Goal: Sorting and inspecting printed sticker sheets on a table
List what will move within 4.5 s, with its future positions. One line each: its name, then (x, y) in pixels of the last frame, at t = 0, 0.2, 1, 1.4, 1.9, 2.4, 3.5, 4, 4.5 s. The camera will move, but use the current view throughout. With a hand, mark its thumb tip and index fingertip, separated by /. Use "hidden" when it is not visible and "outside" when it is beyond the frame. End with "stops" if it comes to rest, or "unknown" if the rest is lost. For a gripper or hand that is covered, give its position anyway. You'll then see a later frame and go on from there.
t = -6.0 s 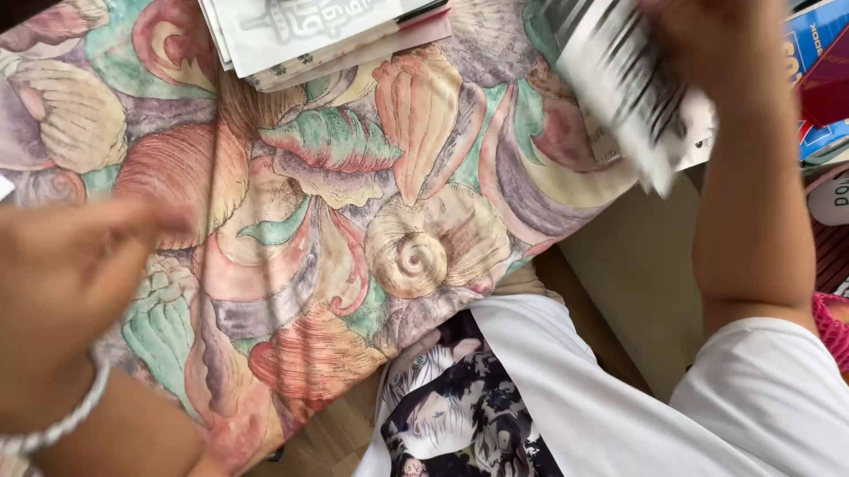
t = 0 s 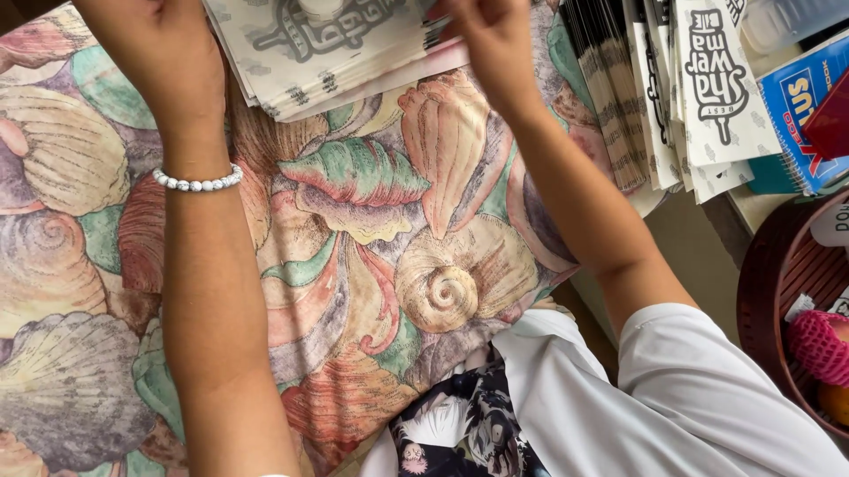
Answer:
bunch of translucent printed sheets: (325, 42) (329, 72) (343, 178) (349, 161) (369, 194) (342, 199) (300, 183) (313, 197) (311, 198)
right hand: outside outside (432, 108)/(420, 96) (426, 110)/(418, 99) (449, 82)/(446, 81) (428, 110)/(429, 81) (429, 136)/(427, 98) unknown

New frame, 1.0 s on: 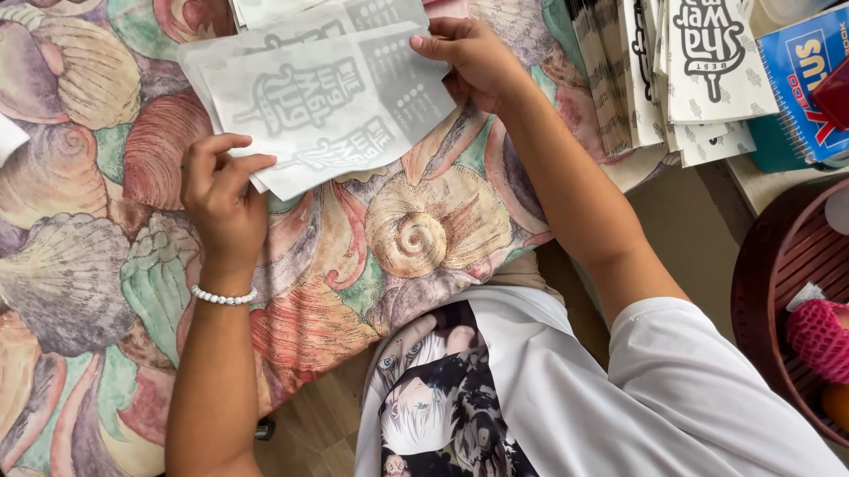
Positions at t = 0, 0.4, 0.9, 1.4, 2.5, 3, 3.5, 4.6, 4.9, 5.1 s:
bunch of translucent printed sheets: (318, 103) (330, 93) (339, 117) (315, 120) (275, 98) (287, 116) (287, 117) (316, 107) (304, 103) (314, 105)
left hand: (244, 171)/(270, 159) (217, 153)/(207, 131) (228, 182)/(236, 121) (255, 149)/(231, 118) (242, 151)/(228, 134) (228, 152)/(224, 159) (233, 152)/(230, 149) (275, 169)/(256, 146) (255, 160)/(247, 140) (270, 166)/(251, 141)
right hand: (410, 45)/(404, 38) (405, 46)/(399, 37) (423, 14)/(422, 15) (398, 37)/(404, 13) (402, 67)/(401, 29) unknown

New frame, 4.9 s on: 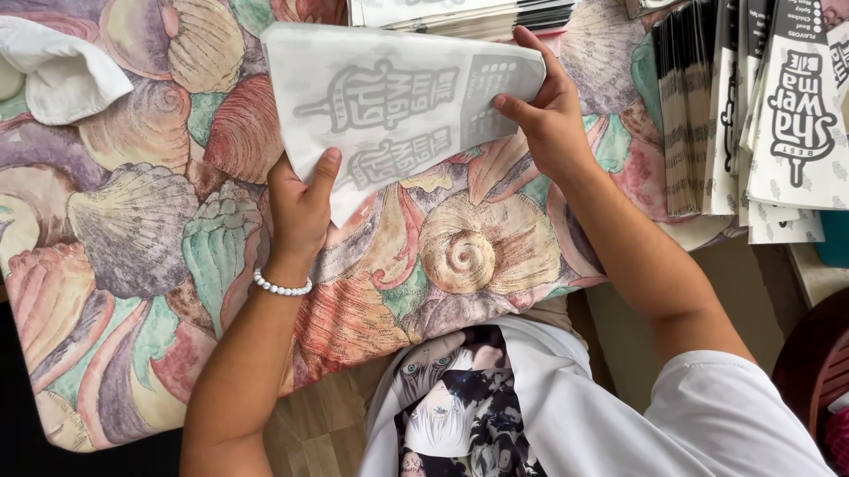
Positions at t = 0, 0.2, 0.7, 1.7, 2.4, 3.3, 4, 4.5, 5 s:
bunch of translucent printed sheets: (391, 109) (400, 112) (398, 112) (385, 118) (428, 162) (398, 120) (409, 124) (412, 120) (414, 118)
translucent printed sheet: hidden hidden hidden (488, 75) (575, 67) (559, 91) hidden hidden hidden
left hand: (335, 153)/(329, 133) (349, 161)/(334, 134) (339, 152)/(336, 136) (308, 135)/(316, 119) (323, 149)/(333, 129) (310, 138)/(314, 120) (322, 148)/(283, 107) (345, 156)/(330, 130) (345, 156)/(341, 137)
right hand: (495, 99)/(520, 31) (494, 98)/(512, 38) (494, 101)/(508, 45) (561, 52)/(571, 54) (594, 75)/(590, 73) (569, 72)/(578, 64) (510, 97)/(517, 77) (493, 118)/(500, 81) (492, 112)/(500, 83)

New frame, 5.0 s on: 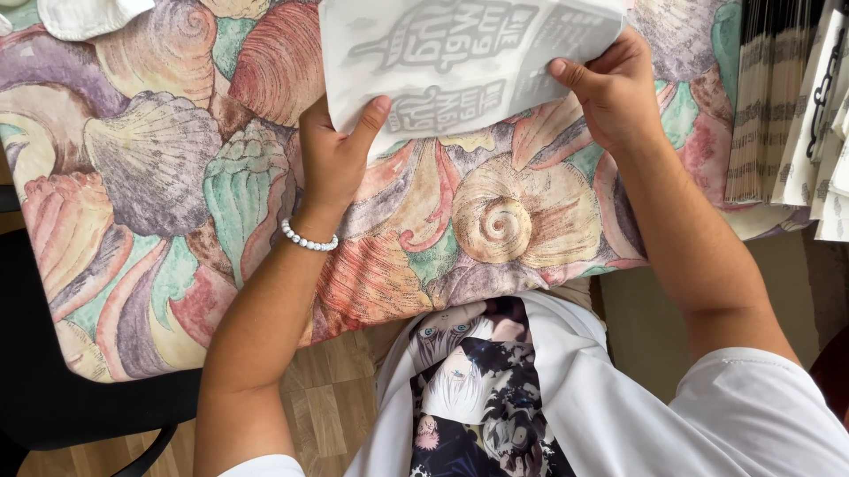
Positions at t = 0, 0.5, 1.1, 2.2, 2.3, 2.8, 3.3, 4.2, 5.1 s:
bunch of translucent printed sheets: (464, 66) (456, 66) (468, 54) (462, 50) (466, 51) (472, 56) (471, 70) (496, 73) (461, 125)
left hand: (386, 102)/(382, 81) (376, 95)/(367, 82) (379, 100)/(383, 81) (351, 87)/(350, 69) (352, 90)/(348, 75) (367, 91)/(344, 72) (340, 80)/(348, 101) (363, 91)/(363, 72) (375, 94)/(380, 82)
right hand: (551, 67)/(564, 33) (546, 64)/(560, 30) (547, 66)/(556, 34) (548, 63)/(556, 27) (547, 63)/(555, 27) (552, 64)/(562, 28) (576, 45)/(592, 14) (613, 38)/(630, 18) (408, 96)/(397, 34)

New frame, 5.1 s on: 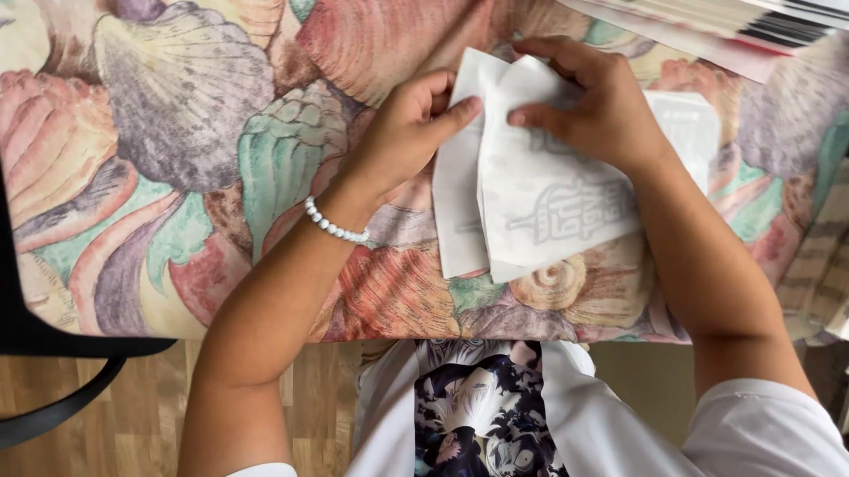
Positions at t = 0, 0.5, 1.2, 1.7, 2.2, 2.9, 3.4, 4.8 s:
bunch of translucent printed sheets: (564, 172) (570, 178) (573, 178) (576, 177) (573, 174) (562, 172) (582, 201) (565, 238)
left hand: (482, 108)/(489, 94) (471, 133)/(479, 101) (454, 108)/(446, 86) (447, 175)/(456, 112) (444, 200)/(458, 112) (435, 181)/(426, 144) (514, 203)/(490, 122) (467, 155)/(472, 112)
right hand: (513, 119)/(524, 42) (518, 136)/(517, 86) (516, 128)/(516, 84) (517, 119)/(507, 101) (499, 216)/(495, 151) (505, 229)/(494, 165) (574, 191)/(589, 113) (503, 176)/(520, 121)

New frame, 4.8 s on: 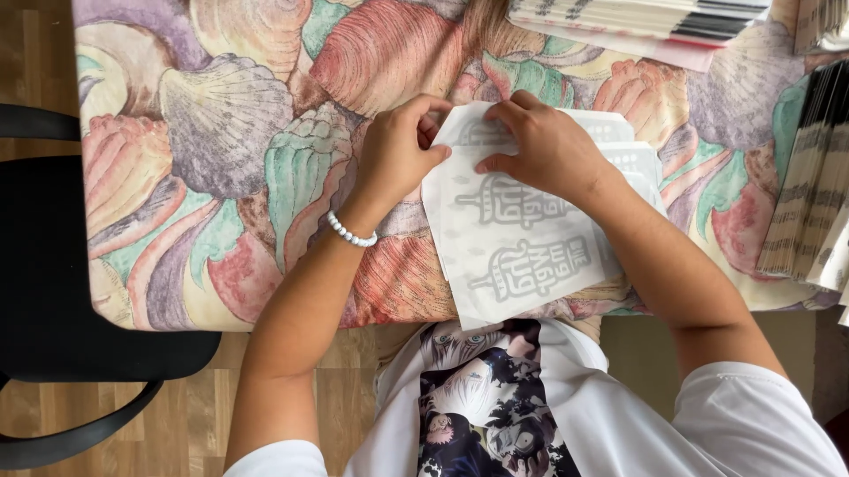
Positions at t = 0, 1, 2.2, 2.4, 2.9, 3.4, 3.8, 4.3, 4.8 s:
bunch of translucent printed sheets: (537, 212) (532, 203) (492, 171) (496, 165) (533, 122) (560, 107) (560, 107) (524, 152) (539, 164)
translucent printed sheet: hidden hidden hidden hidden hidden hidden hidden (661, 74) (599, 91)
left hand: (448, 152)/(448, 115) (442, 126)/(432, 132) (450, 106)/(443, 97) (452, 118)/(460, 111) (454, 77)/(454, 44) (471, 99)/(470, 72) (466, 98)/(473, 76) (457, 118)/(468, 107) (480, 116)/(486, 101)
right hand: (482, 169)/(491, 122) (474, 177)/(458, 146) (455, 82)/(467, 68) (477, 81)/(487, 44) (620, 108)/(649, 54) (647, 111)/(686, 44) (670, 79)/(679, 102) (792, 46)/(824, 102) (684, 83)/(694, 101)

